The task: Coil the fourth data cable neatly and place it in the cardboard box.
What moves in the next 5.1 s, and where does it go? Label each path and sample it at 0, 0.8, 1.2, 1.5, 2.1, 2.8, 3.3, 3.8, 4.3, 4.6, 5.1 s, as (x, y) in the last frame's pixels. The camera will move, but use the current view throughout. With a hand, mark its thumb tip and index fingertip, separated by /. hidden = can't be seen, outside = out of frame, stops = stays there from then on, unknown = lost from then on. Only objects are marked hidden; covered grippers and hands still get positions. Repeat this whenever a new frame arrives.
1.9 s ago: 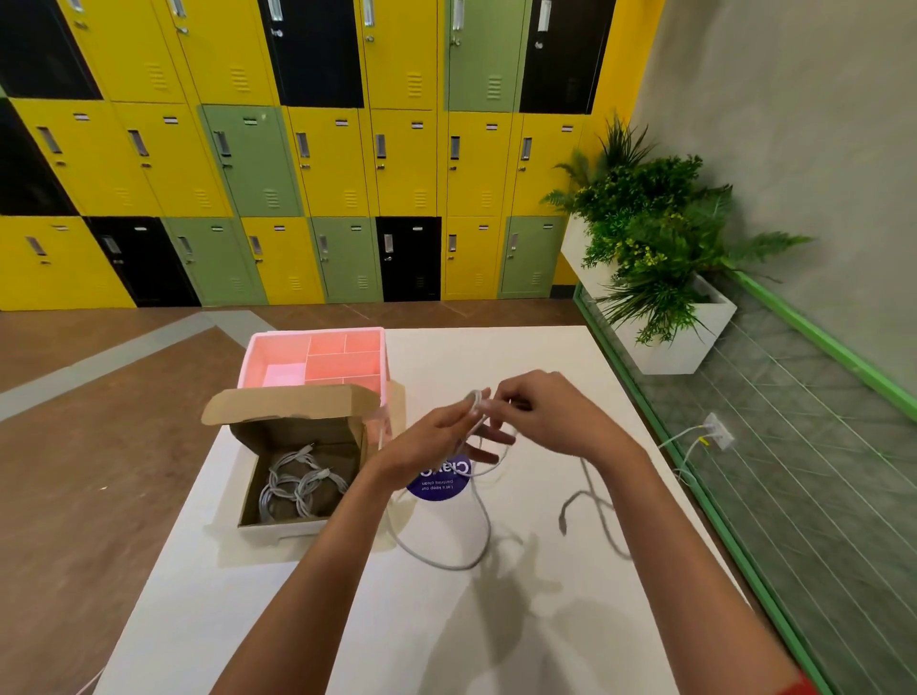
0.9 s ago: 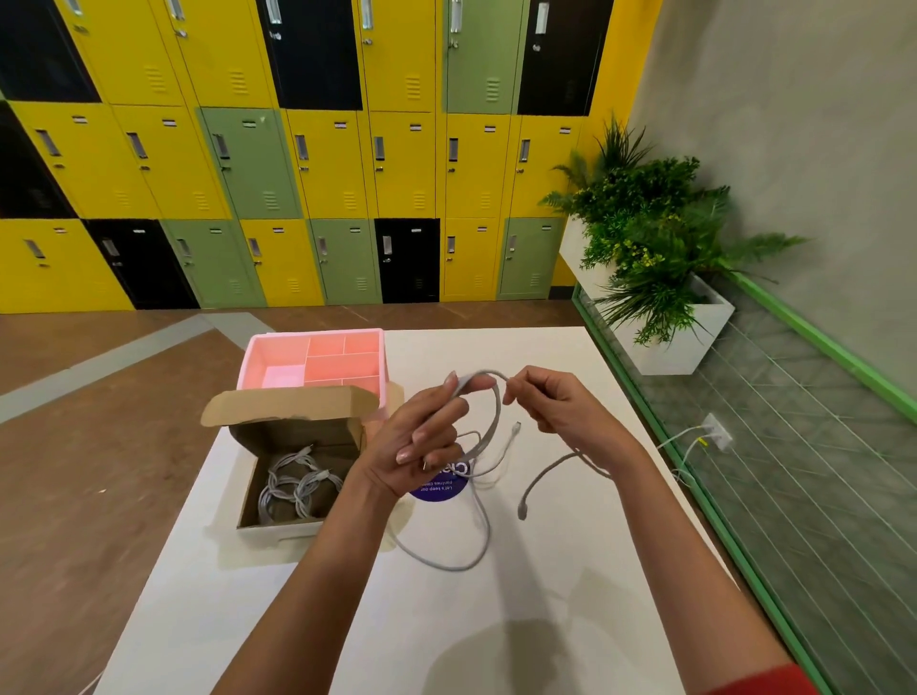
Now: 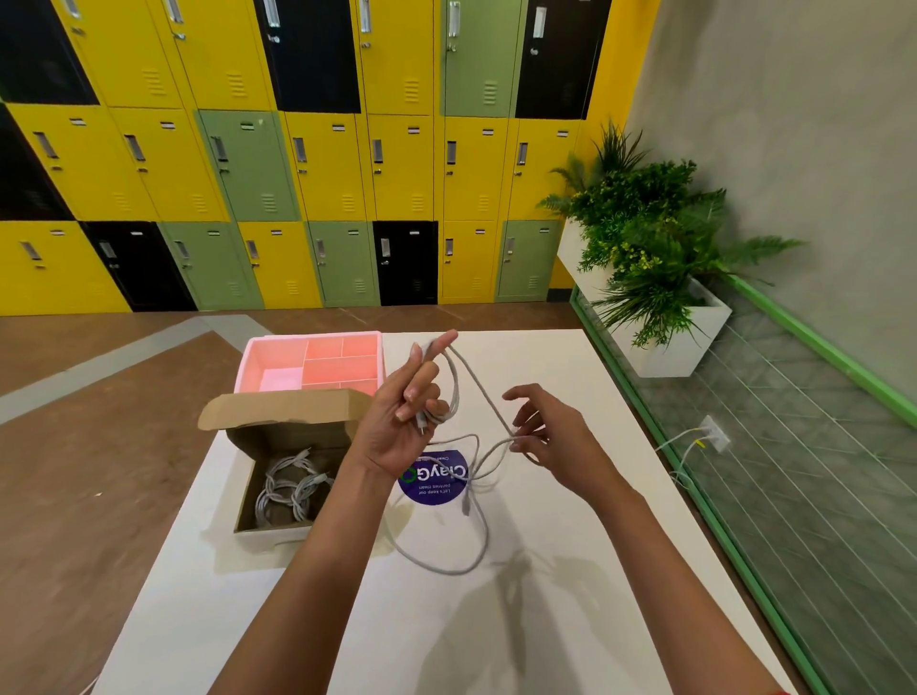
grey data cable: (451, 394) (440, 398) (461, 390) (476, 397) (448, 404) (471, 407) (493, 430) (492, 437) (500, 418) (499, 415) (478, 414)
left hand: (435, 352)/(465, 342) (416, 367)/(442, 352) (447, 349)/(473, 333) (469, 359)/(502, 345) (431, 346)/(456, 328) (480, 385)/(501, 372) (483, 388)/(493, 433) (482, 391)/(468, 425) (474, 382)/(491, 414) (477, 371)/(474, 410) (449, 365)/(443, 403)
right hand: (516, 443)/(504, 404) (585, 423)/(582, 396) (533, 408)/(527, 414) (482, 385)/(470, 369) (461, 424)/(455, 444) (470, 388)/(482, 422) (481, 366)/(505, 347) (497, 370)/(504, 413) (522, 350)/(522, 403) (520, 352)/(518, 403) (508, 424)/(500, 441)

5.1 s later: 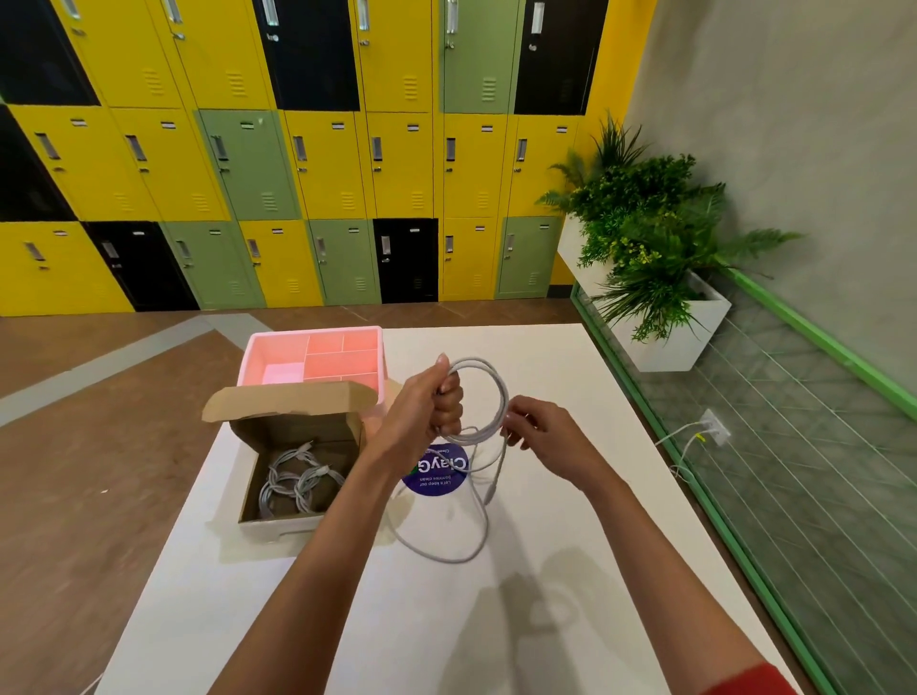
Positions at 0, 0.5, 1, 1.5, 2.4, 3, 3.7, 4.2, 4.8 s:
grey data cable: (476, 403) (488, 429) (486, 421) (465, 406) (450, 410) (465, 416) (488, 424) (489, 424) (470, 411)
left hand: (447, 355)/(442, 392) (475, 375)/(460, 413) (469, 368)/(459, 407) (442, 362)/(445, 399) (424, 366)/(440, 402) (439, 370)/(447, 406) (476, 379)/(452, 414) (478, 380)/(454, 413) (463, 369)/(442, 401)
right hand: (506, 414)/(498, 429) (526, 350)/(514, 349) (501, 371)/(481, 366) (486, 414)/(484, 375) (466, 403)/(446, 407) (513, 337)/(491, 348) (520, 345)/(505, 339) (500, 368)/(493, 354) (485, 364)/(468, 397)

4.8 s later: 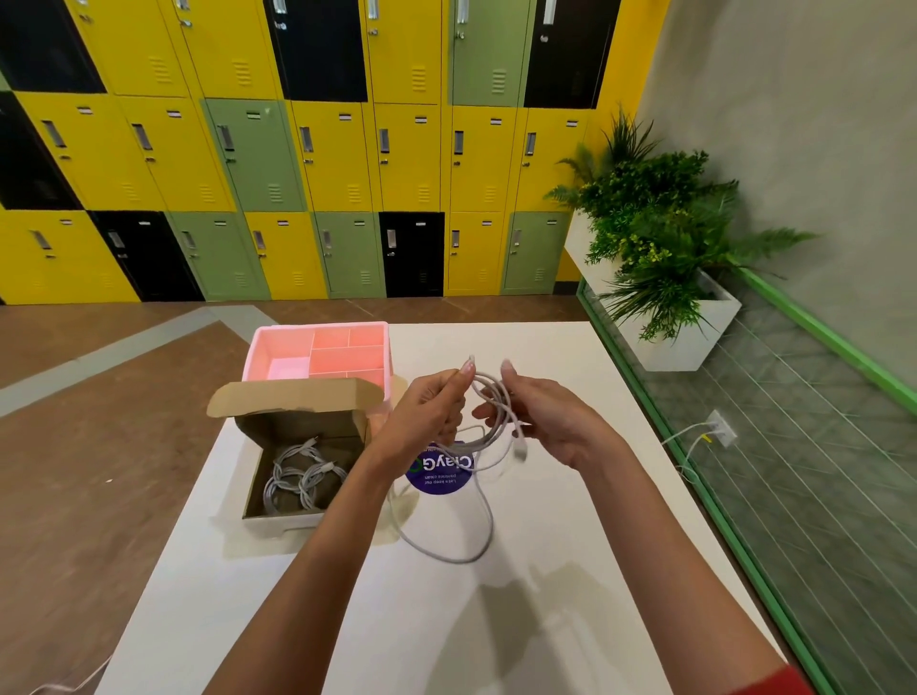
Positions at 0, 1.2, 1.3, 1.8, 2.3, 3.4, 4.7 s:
grey data cable: (480, 413) (449, 426) (451, 423) (476, 417) (481, 421) (472, 407) (467, 411)
left hand: (473, 369)/(451, 402) (445, 387)/(446, 410) (442, 387)/(443, 407) (456, 388)/(471, 410) (462, 387)/(474, 409) (477, 373)/(479, 385) (477, 381)/(467, 389)
right hand: (496, 365)/(477, 398) (464, 402)/(460, 410) (477, 386)/(471, 398) (523, 349)/(510, 368) (523, 348)/(507, 371) (528, 348)/(514, 346) (470, 432)/(472, 408)

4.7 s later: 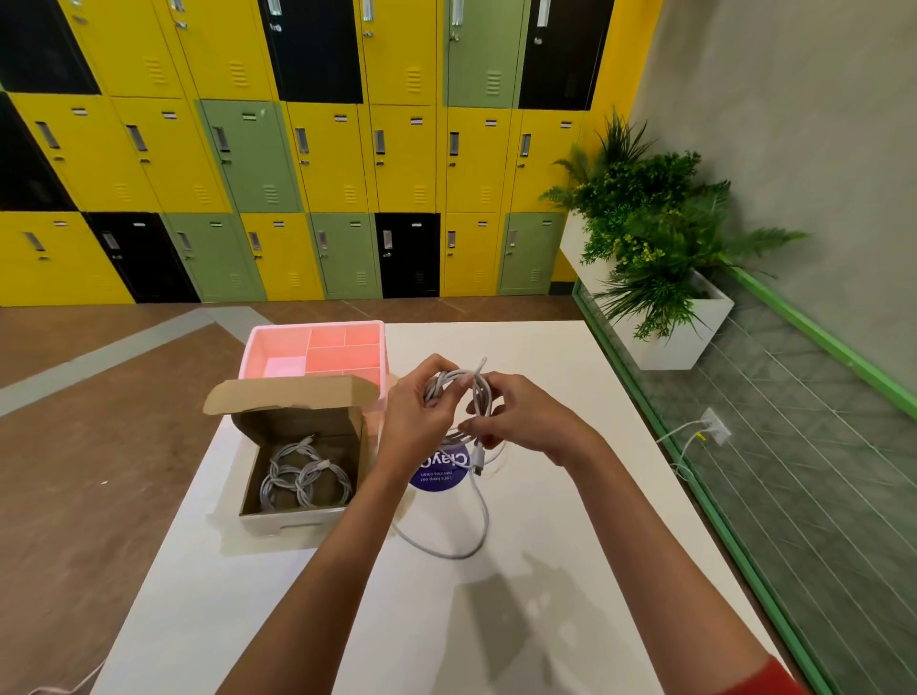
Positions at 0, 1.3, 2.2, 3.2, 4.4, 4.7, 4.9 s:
grey data cable: (461, 406) (449, 392) (462, 400) (469, 404) (461, 403) (459, 398) (458, 395)
left hand: (471, 376)/(462, 384) (443, 379)/(444, 352) (461, 366)/(466, 360) (473, 368)/(476, 367) (460, 371)/(452, 374) (454, 364)/(448, 368) (445, 361)/(440, 366)
right hand: (465, 427)/(467, 403) (507, 382)/(501, 384) (514, 370)/(505, 372) (516, 372)/(503, 368) (472, 426)/(478, 399) (477, 415)/(490, 390) (476, 407)/(494, 389)

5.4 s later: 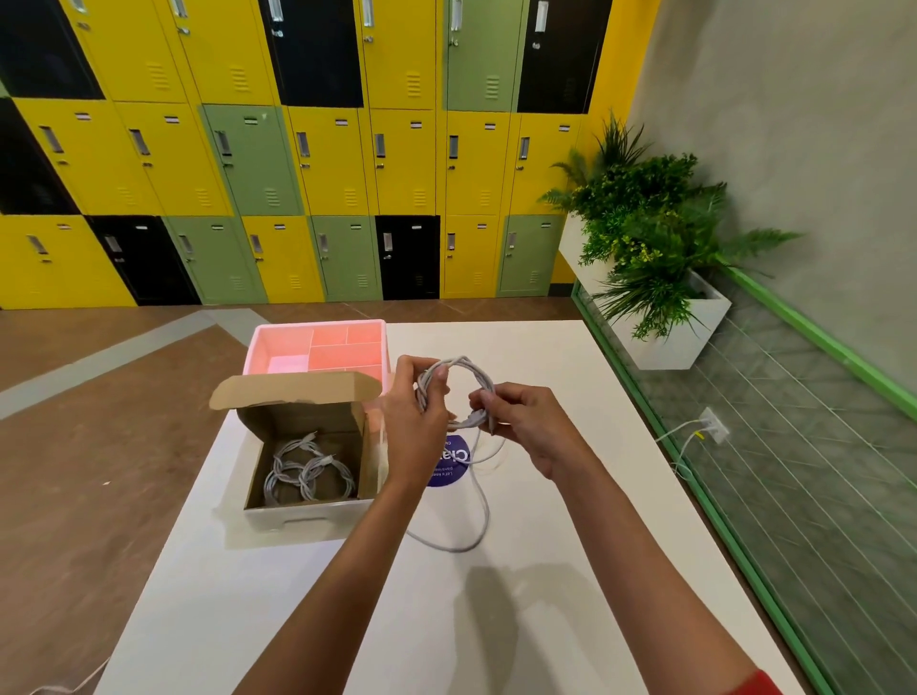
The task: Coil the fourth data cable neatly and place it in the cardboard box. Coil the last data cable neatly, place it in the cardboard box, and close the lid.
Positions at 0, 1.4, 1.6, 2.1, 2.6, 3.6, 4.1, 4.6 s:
grey data cable: (457, 393) (315, 454) (318, 448) (319, 451) (317, 459) stops
grey data cable: (481, 496) (481, 496) (481, 496) (481, 496) (477, 497) (485, 481) (526, 408) (559, 429)
left hand: (440, 366)/(437, 366) (291, 460)/(287, 457) (296, 462)/(290, 451) (306, 472)/(304, 459) (426, 424)/(431, 418) (458, 386)/(458, 389) (462, 322)/(462, 327) (474, 325)/(519, 342)
right hand: (481, 396)/(471, 399) (342, 456)/(348, 450) (336, 451)/(335, 440) (340, 459)/(336, 447) (462, 424)/(453, 424) (489, 397)/(482, 402) (513, 311)/(506, 313) (526, 302)/(522, 316)

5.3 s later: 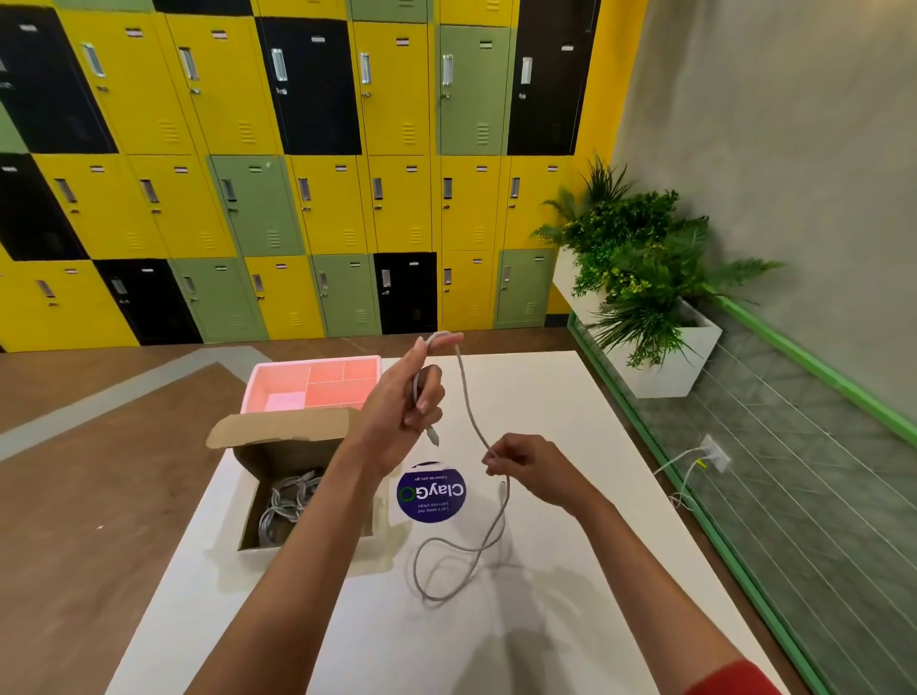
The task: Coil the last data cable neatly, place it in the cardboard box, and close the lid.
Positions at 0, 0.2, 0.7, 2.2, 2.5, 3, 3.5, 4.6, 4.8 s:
grey data cable: (502, 494) (509, 479) (530, 495) (491, 467) (476, 444) (452, 403) (428, 445) (444, 456) (455, 448)
left hand: (425, 342)/(463, 340) (437, 359)/(472, 361) (443, 369)/(468, 363) (444, 390)/(439, 419) (430, 386)/(424, 412) (402, 346)/(442, 343) (417, 367)/(433, 352) (425, 398)/(420, 425) (437, 399)/(432, 426)
right hand: (487, 461)/(487, 464) (482, 417)/(475, 428) (444, 447)/(449, 464) (460, 381)/(484, 416) (471, 391)/(475, 417) (471, 449)/(468, 478) (428, 489)/(437, 514) (531, 422)/(523, 455) (468, 443)/(459, 458)

